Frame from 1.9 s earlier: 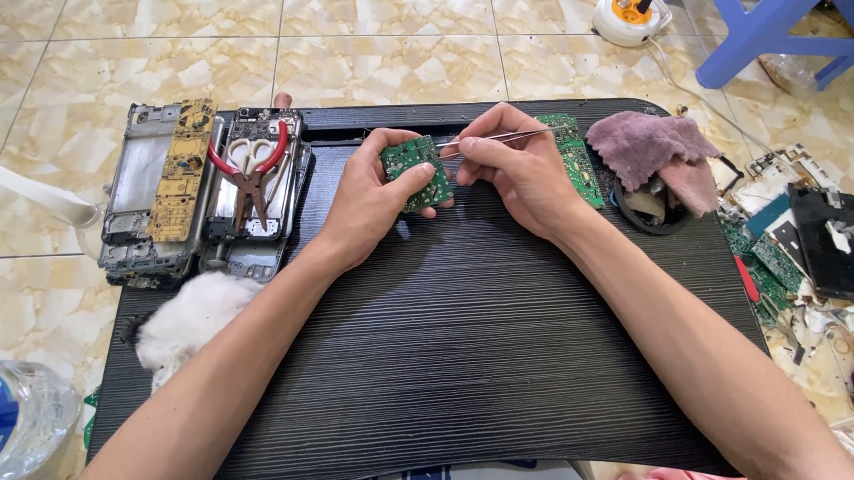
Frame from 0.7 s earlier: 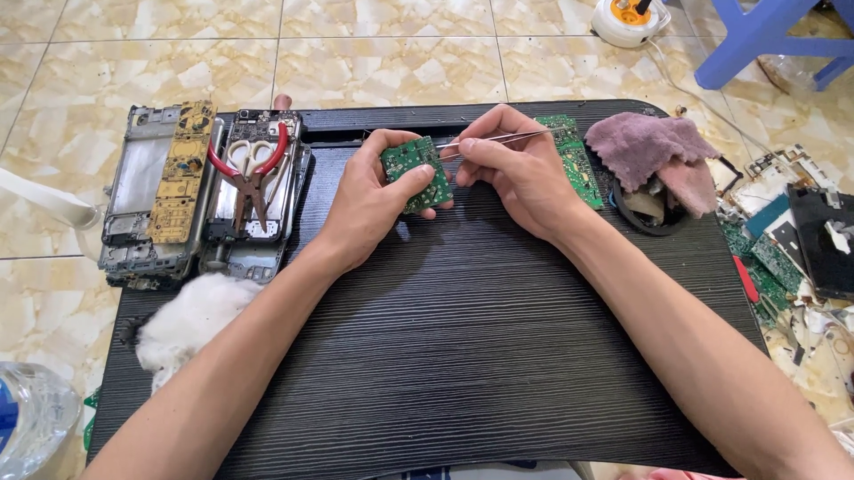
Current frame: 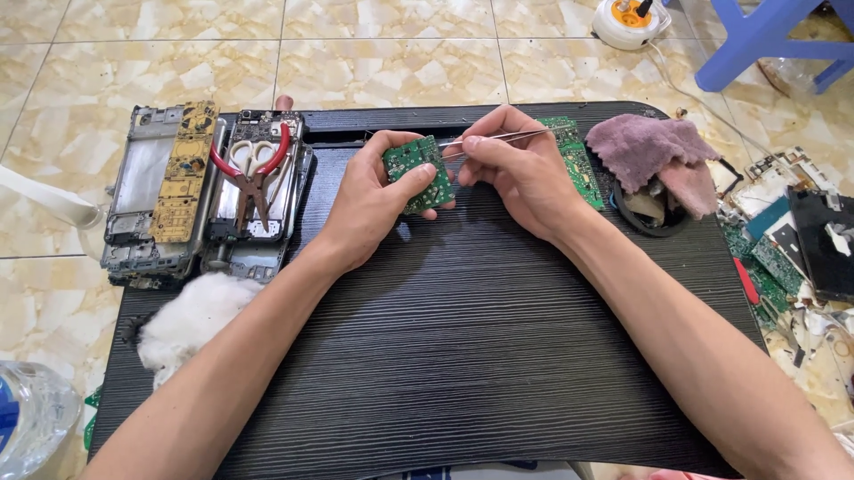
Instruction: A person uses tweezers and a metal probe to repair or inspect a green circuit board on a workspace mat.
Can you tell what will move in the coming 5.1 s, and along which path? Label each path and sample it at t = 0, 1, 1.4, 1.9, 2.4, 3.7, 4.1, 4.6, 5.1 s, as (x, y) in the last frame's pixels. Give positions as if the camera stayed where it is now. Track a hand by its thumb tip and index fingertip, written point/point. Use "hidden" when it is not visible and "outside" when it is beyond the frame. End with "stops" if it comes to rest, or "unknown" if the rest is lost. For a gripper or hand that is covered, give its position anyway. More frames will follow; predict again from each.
left hand: (433, 171)/(427, 143) (433, 172)/(426, 141) (432, 171)/(426, 141) (429, 170)/(424, 140) (432, 170)/(421, 143) (424, 163)/(416, 138) stops

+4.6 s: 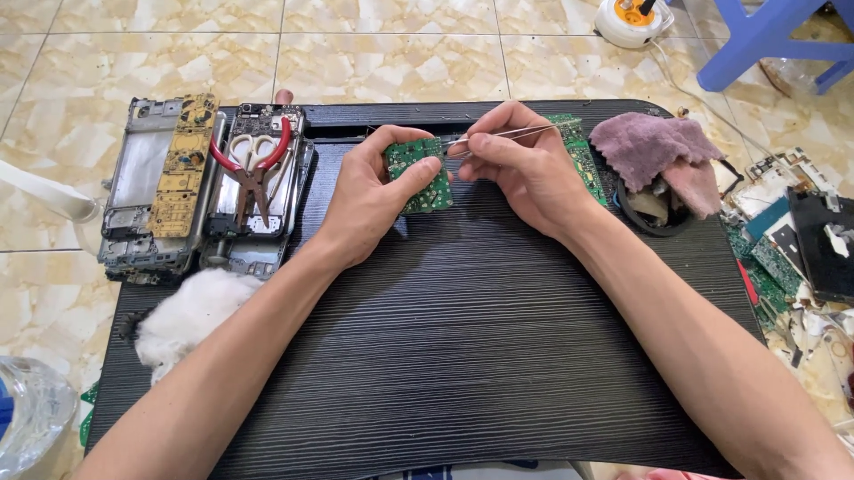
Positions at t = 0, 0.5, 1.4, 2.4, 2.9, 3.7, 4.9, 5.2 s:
right hand: (470, 139)/(470, 132) (464, 147)/(467, 138) (469, 136)/(470, 130) (475, 131)/(473, 129) (471, 134)/(470, 132) (474, 130)/(469, 130) (474, 128)/(471, 129) (479, 123)/(474, 125)

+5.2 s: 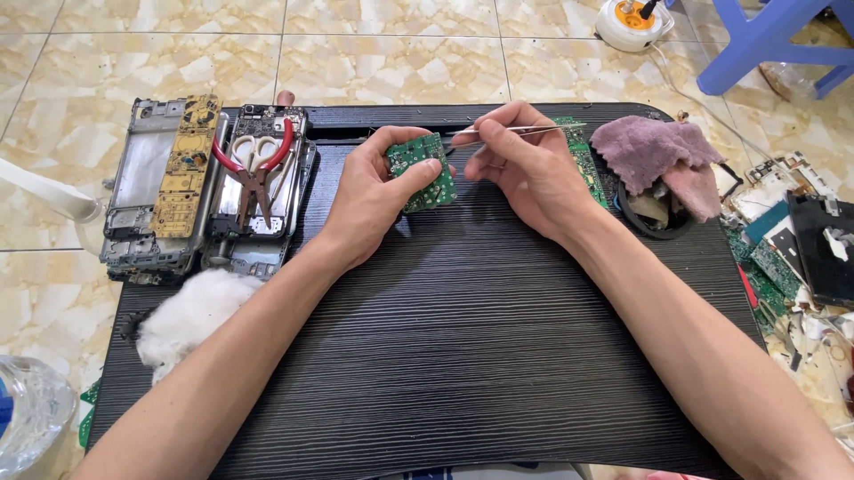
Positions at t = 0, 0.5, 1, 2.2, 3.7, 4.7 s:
left hand: (420, 160)/(414, 132) (423, 163)/(416, 132) (429, 170)/(424, 134) (436, 165)/(430, 137) stops
right hand: (481, 125)/(476, 127) (474, 136)/(474, 132) (474, 134)/(474, 133) (473, 130)/(480, 127) (467, 139)/(467, 131) (470, 136)/(469, 130)

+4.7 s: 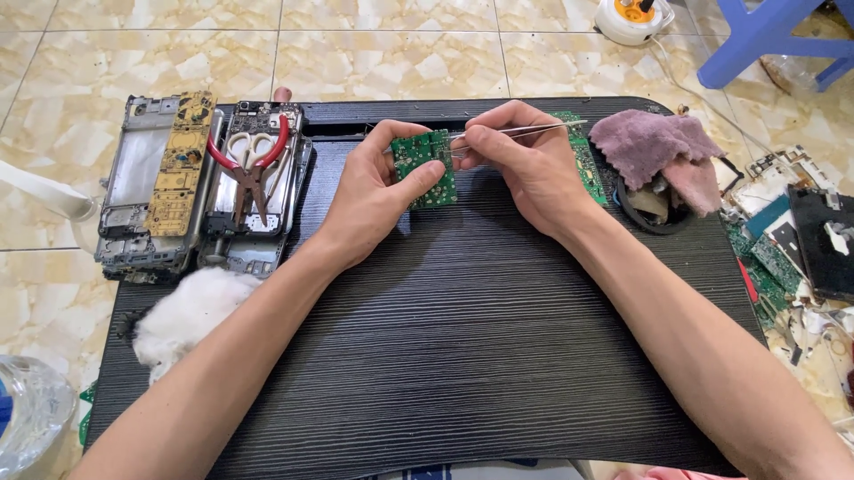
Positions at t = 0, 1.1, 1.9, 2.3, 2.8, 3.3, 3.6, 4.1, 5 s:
left hand: (439, 165)/(431, 129) (430, 170)/(423, 137) (437, 169)/(429, 137) (442, 169)/(434, 136) (437, 173)/(429, 140) (440, 178)/(432, 143) (442, 179)/(434, 145) (441, 181)/(430, 149) (438, 182)/(430, 151)
right hand: (468, 131)/(467, 126) (461, 137)/(465, 129) (463, 134)/(466, 129) (467, 132)/(469, 131) (464, 136)/(467, 133) (460, 137)/(465, 133) (458, 140)/(464, 136) (451, 145)/(457, 143) (445, 156)/(453, 149)

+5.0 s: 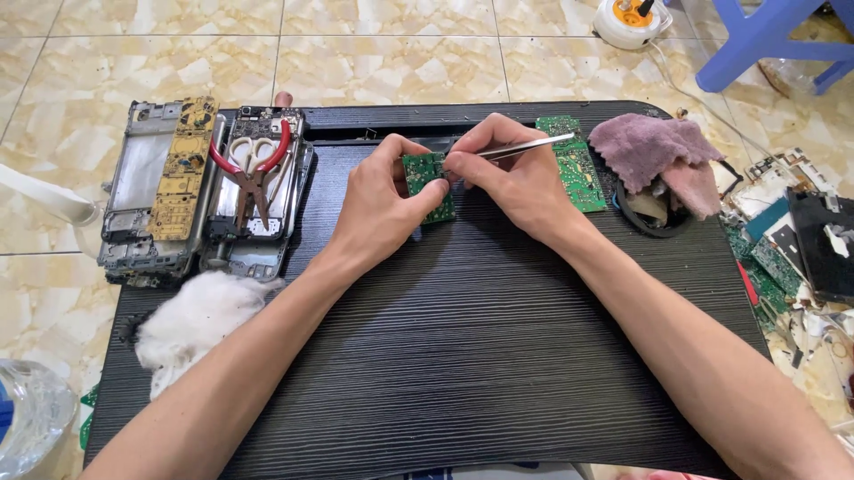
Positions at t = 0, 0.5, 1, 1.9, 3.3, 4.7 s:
metal tweezers: (510, 149) (498, 169) (510, 154) (511, 145) (488, 181) (506, 157)
left hand: (439, 185)/(430, 155) (430, 175)/(421, 152) (438, 172)/(427, 147) (436, 175)/(423, 146) (429, 172)/(419, 147) (431, 168)/(416, 142)
right hand: (446, 159)/(453, 153) (438, 163)/(444, 164) (446, 154)/(457, 150) (454, 156)/(464, 145) (445, 155)/(449, 172) (442, 157)/(459, 148)

